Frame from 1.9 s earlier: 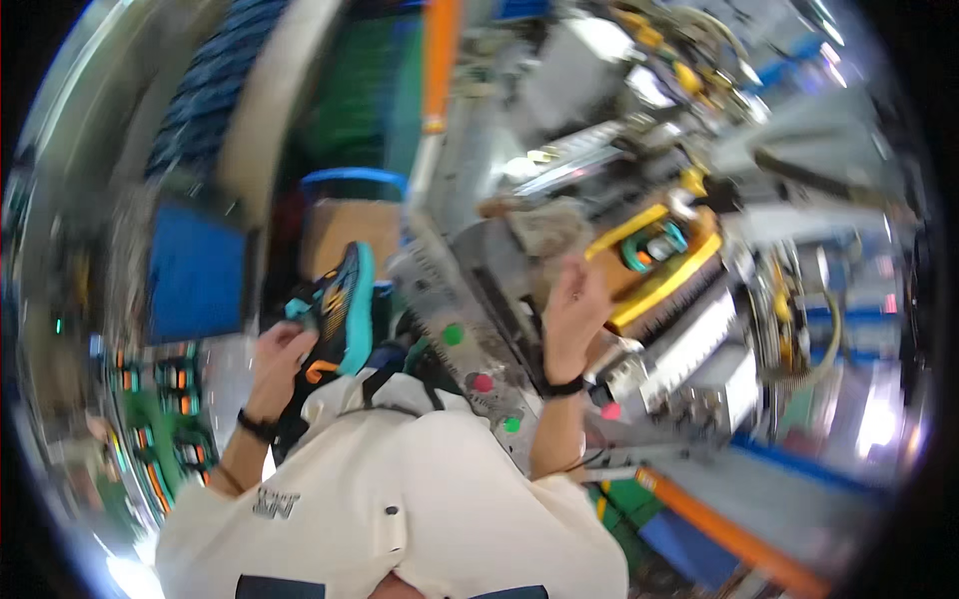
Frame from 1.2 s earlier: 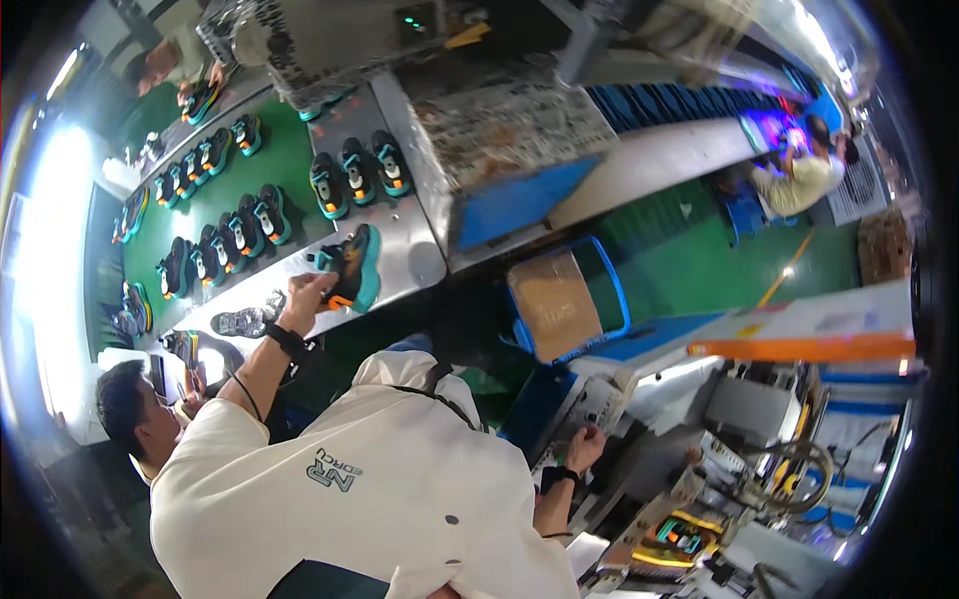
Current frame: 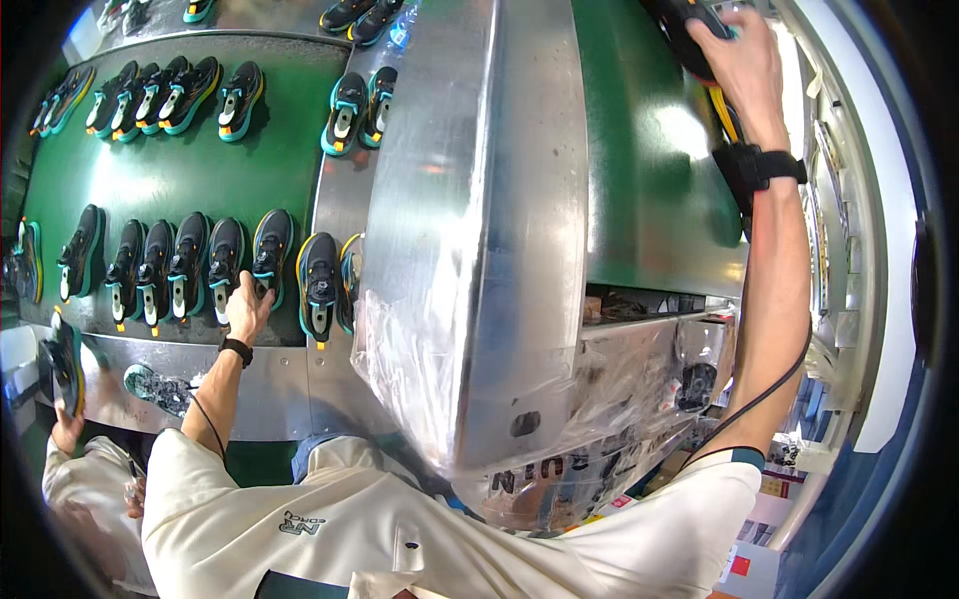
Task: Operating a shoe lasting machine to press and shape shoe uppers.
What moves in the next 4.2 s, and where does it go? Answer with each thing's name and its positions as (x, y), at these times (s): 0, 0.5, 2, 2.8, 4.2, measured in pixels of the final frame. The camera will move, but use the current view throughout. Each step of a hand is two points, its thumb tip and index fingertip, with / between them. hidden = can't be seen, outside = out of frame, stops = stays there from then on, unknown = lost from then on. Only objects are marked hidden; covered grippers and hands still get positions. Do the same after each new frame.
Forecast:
black and teal sneaker: (270, 252) (255, 272) stops
black and teal sneaker: (689, 33) (728, 184) outside outside hidden
black and teal sneaker: hidden hidden outside (519, 587) (280, 263)
left hand: (268, 293)/(248, 285) (295, 320)/(286, 296) outside (523, 593)/(523, 585) (268, 262)/(266, 272)
right hand: (695, 28)/(727, 3) (855, 287)/(849, 275) outside outside (759, 385)/(781, 364)

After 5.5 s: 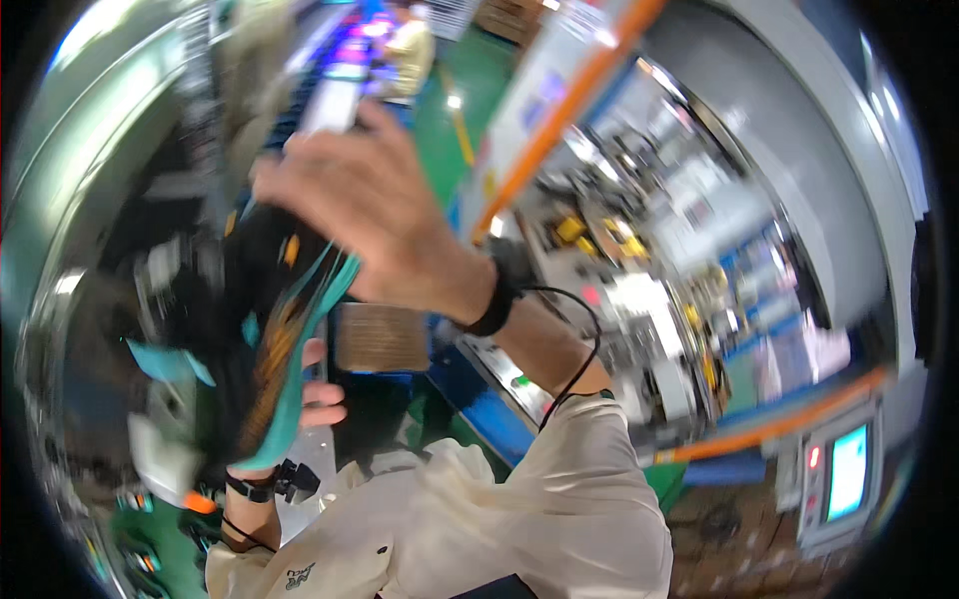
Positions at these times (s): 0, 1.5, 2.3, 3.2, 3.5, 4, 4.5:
black and teal sneaker: (262, 337) (701, 376) (643, 322) hidden hidden hidden hidden
black and teal sneaker: hidden (638, 333) (489, 409) (258, 560) (226, 539) stops
left hand: (212, 354)/(300, 333) (632, 328)/(630, 332) (488, 433)/(482, 433) (266, 572)/(277, 575) (243, 541)/(242, 552) (256, 559)/(235, 570) (238, 553)/(218, 554)
right hand: (320, 237)/(263, 174) (710, 374)/(714, 373) (588, 354)/(589, 347) (468, 276)/(468, 269) (27, 223)/(34, 193) unknown

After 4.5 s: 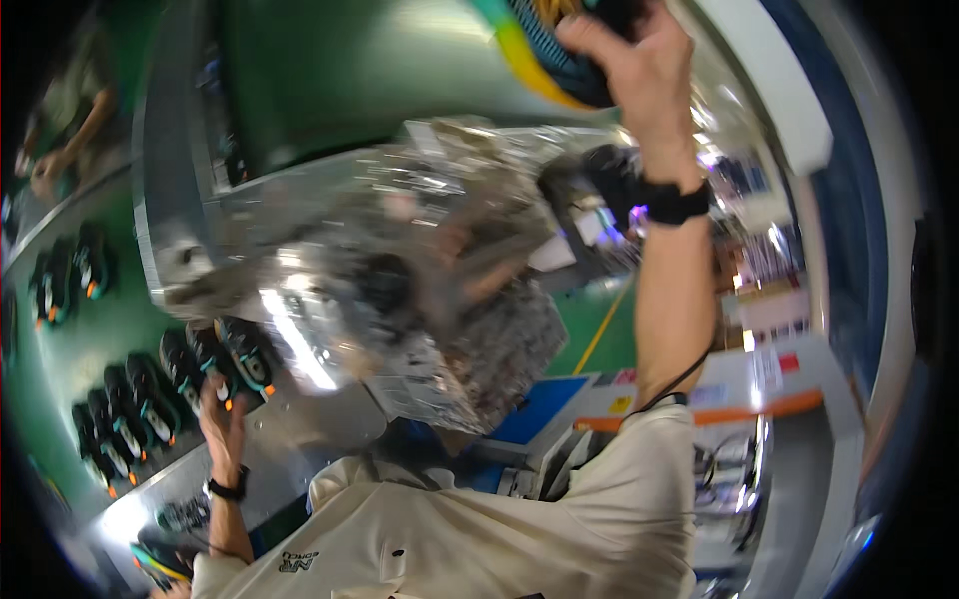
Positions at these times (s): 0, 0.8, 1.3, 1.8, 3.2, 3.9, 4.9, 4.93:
black and teal sneaker: (562, 45) (633, 544) outside outside (603, 550) hidden hidden hidden
black and teal sneaker: hidden hidden (603, 568) (595, 552) (443, 529) (181, 306) hidden hidden
black and teal sneaker: hidden hidden hidden hidden hidden (625, 113) (598, 69) (602, 74)
left hand: (240, 398)/(219, 375) (608, 542)/(612, 523) (601, 568)/(592, 565) (599, 549)/(594, 546) (426, 537)/(412, 532) (166, 307)/(166, 314) (339, 420)/(342, 424) (359, 424)/(364, 423)
right hand: (578, 20)/outside (616, 563)/(619, 541) outside outside (514, 505)/(515, 501) (633, 183)/(644, 174) (595, 101)/(614, 78) (601, 107)/(618, 78)

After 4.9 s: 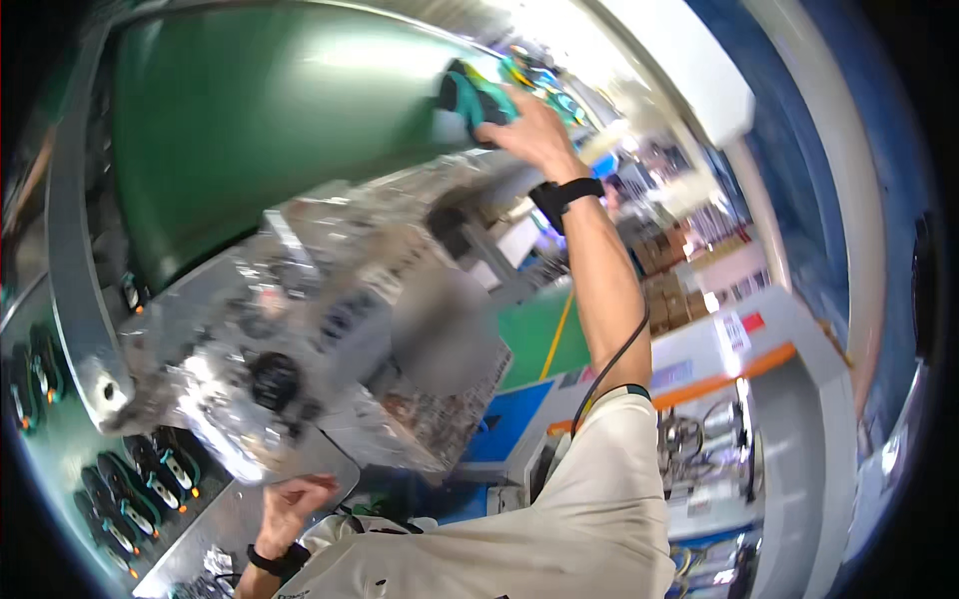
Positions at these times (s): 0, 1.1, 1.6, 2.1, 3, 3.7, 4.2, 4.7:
black and teal sneaker: (475, 102) (615, 571) outside (598, 563) (603, 550) hidden hidden hidden
black and teal sneaker: hidden (639, 586) (604, 551) (610, 555) (465, 562) (173, 458) (198, 447) hidden
left hand: (314, 493)/(319, 490) (612, 564)/(610, 552) (592, 557)/(590, 547) (592, 541)/(588, 541) (443, 570)/(434, 571) (173, 466)/(167, 472) (195, 484)/(182, 475) (433, 445)/(431, 419)
right hand: (485, 135)/(502, 97) (607, 579)/(611, 573) outside (612, 563)/(612, 568) (494, 535)/(494, 531) (529, 416)/(531, 407) (479, 338)/(477, 338) (473, 337)/(470, 341)

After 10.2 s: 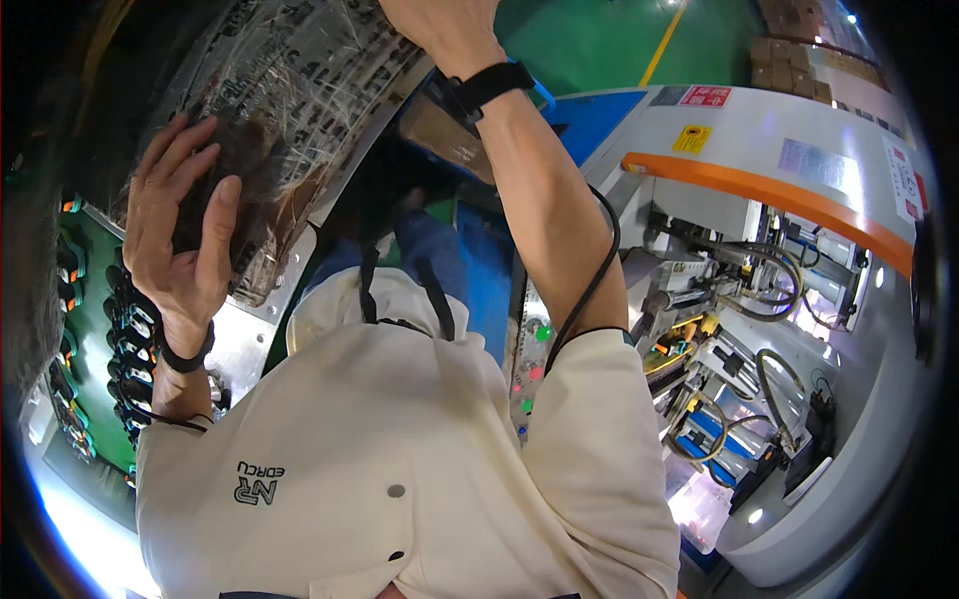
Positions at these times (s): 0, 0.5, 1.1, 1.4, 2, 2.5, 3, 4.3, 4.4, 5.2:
black and teal sneaker: hidden hidden hidden hidden hidden hidden hidden (629, 216) (640, 234) (683, 468)
black and teal sneaker: hidden hidden hidden hidden hidden hidden hidden (726, 422) (726, 422) (687, 325)
left hand: (230, 176)/(217, 145) (227, 172)/(214, 146) (218, 171)/(212, 142) (210, 168)/(204, 146) (200, 170)/(201, 146) (230, 140)/(214, 122) (304, 162)/(297, 123) (678, 403)/(707, 292) (686, 384)/(703, 307) (672, 325)/(675, 310)

